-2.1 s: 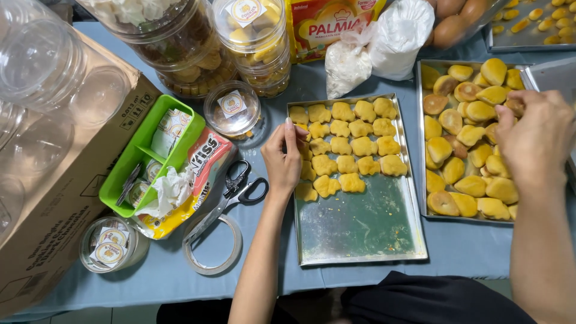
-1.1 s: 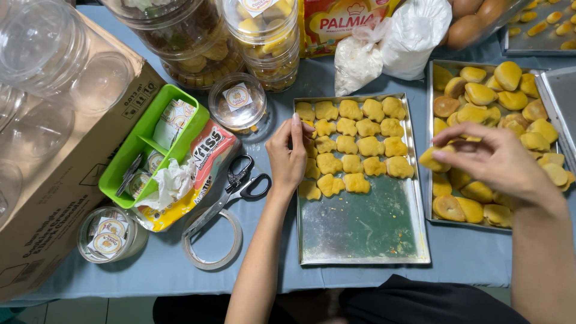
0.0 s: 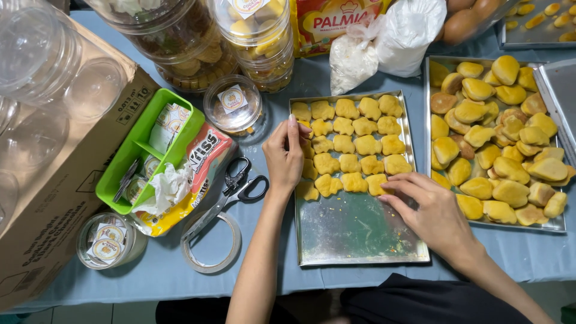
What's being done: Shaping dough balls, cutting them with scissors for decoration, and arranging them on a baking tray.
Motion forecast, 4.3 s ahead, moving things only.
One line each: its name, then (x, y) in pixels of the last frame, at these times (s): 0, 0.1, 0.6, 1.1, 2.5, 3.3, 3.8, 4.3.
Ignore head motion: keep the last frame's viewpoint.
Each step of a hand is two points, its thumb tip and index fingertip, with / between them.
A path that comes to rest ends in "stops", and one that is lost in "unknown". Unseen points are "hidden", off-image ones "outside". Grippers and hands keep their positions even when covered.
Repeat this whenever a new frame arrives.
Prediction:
yellow shaped cookie: hidden hidden hidden (532, 107) (404, 190) stops
left hand: (291, 119)/(308, 134) (291, 120)/(309, 134) (293, 119)/(311, 134) (294, 120)/(311, 134) (374, 193)/(384, 189) (377, 194)/(370, 192) (367, 180)/(366, 186) (360, 187)/(351, 184)
right hand: (386, 194)/(387, 185) (418, 175)/(418, 162) (499, 140)/(510, 113) (531, 110)/(531, 94) (409, 191)/(398, 174) (401, 206)/(399, 183) (387, 207)/(388, 181) (393, 204)/(393, 182)

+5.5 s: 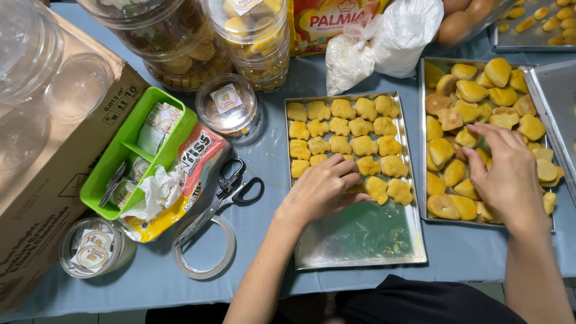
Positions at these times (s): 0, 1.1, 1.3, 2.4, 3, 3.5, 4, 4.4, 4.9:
left hand: (368, 198)/(353, 188) (378, 203)/(378, 193) (377, 201)/(378, 192) (379, 198)/(377, 189) (372, 194)/(377, 189) (369, 187)/(360, 175) (357, 196)/(357, 187) (342, 208)/(342, 181) (331, 209)/(328, 192)
right hand: (465, 152)/(469, 129) (425, 228)/(401, 213) (424, 219)/(400, 191) (399, 202)/(405, 185) (395, 200)/(397, 188) (392, 219)/(396, 202) (394, 235)/(392, 205) (385, 222)/(384, 196) (375, 202)/(374, 188)

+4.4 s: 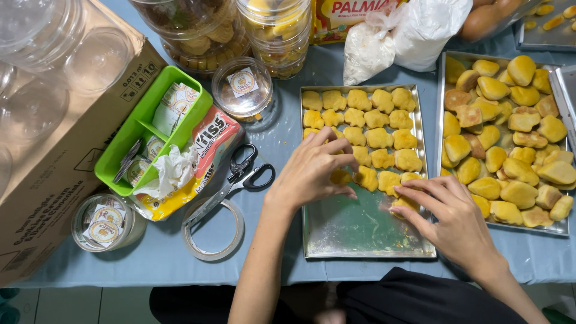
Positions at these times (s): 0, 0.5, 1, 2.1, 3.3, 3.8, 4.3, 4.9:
yellow flower-shaped cookie: (403, 207) (402, 207) (402, 207) (402, 207) (404, 207) (347, 219) (313, 202) (318, 201)
left hand: (353, 199)/(355, 171) (341, 199)/(340, 181) (340, 198)/(344, 178) (353, 193)/(357, 174) (379, 176)/(364, 157) (331, 137)/(330, 132) (334, 140)/(334, 135) (341, 142)/(335, 138)
right hand: (396, 214)/(397, 188) (387, 194)/(386, 180) (399, 197)/(405, 174) (409, 198)/(408, 181) (409, 228)/(404, 197) (357, 235)/(345, 224) (324, 210)/(322, 207) (415, 168)/(414, 157)

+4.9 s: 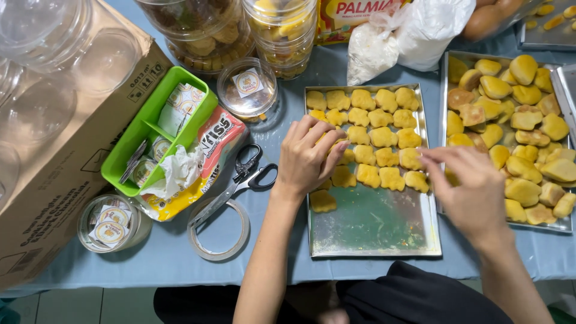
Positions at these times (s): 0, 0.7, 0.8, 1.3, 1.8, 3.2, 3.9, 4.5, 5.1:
yellow cookie with browned base: (527, 118) (527, 118) (527, 118) (527, 118) (529, 117) (517, 119) (351, 204) (340, 197) (338, 193)
right hand: (419, 168)/(418, 157) (464, 157)/(470, 138) (478, 151)/(482, 134) (488, 167)/(507, 140) (499, 142)/(511, 114) (512, 136)/(517, 105) (350, 217)/(342, 191) (345, 207)/(342, 198) (331, 213)/(334, 200)

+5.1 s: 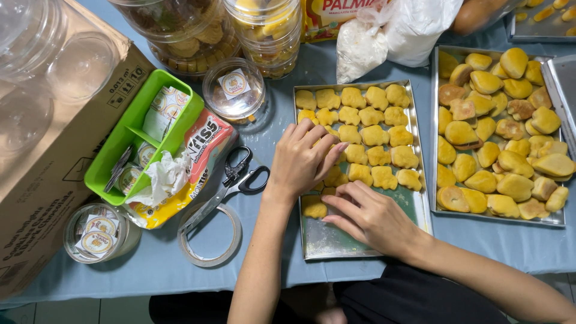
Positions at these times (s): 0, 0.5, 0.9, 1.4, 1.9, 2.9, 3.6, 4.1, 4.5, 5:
yellow cookie with browned base: (463, 109) (463, 109) (463, 109) (466, 113) (360, 205) (355, 196) stops
yellow cookie with browned base: (520, 109) (520, 109) (520, 109) (520, 109) (520, 109) (520, 109) (523, 114) (500, 142) (387, 207) (378, 197)
left hand: (342, 142)/(332, 145) (342, 142)/(332, 145) (342, 142)/(332, 145) (347, 144)/(330, 147) (346, 143)/(330, 148) (346, 144)/(331, 147) (346, 143)/(331, 145) (346, 144)/(329, 148) (346, 143)/(330, 147) (358, 210)/(362, 192)
right hand: (324, 214)/(326, 201) (310, 213)/(314, 200) (333, 201)/(336, 189) (460, 118)/(469, 96) (367, 219)/(366, 211) (450, 129)/(448, 116) (519, 122)/(524, 103) (492, 156)/(505, 138) (393, 227)/(394, 218) (387, 220)/(381, 206)

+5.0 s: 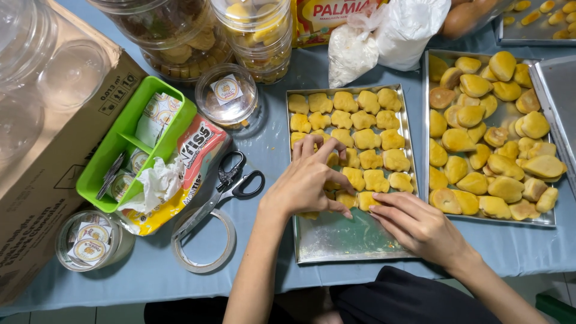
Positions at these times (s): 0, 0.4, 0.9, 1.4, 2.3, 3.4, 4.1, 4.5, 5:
yellow cookie with browned base: (496, 137) (496, 137) (496, 138) (498, 134) (393, 204) (391, 204) (393, 203) (393, 208) (391, 210)
oval yellow cookie: (494, 207) (494, 207) (494, 207) (494, 207) (494, 207) (485, 206) (412, 207) (410, 206) (404, 205)
left hand: (349, 214)/(353, 195) (347, 216)/(349, 196) (364, 198)/(359, 178) (364, 193)/(360, 177) (363, 209)/(364, 197) (368, 215)/(366, 197) (385, 216)/(393, 204) (381, 222)/(391, 209) (386, 221)/(380, 212)
right hand: (378, 223)/(371, 209) (378, 215)/(372, 211) (483, 148)/(505, 122) (491, 144)/(493, 128) (396, 225)/(393, 196) (474, 210)/(495, 204) (406, 222)/(414, 206) (408, 222)/(415, 207) (403, 222)/(410, 207)

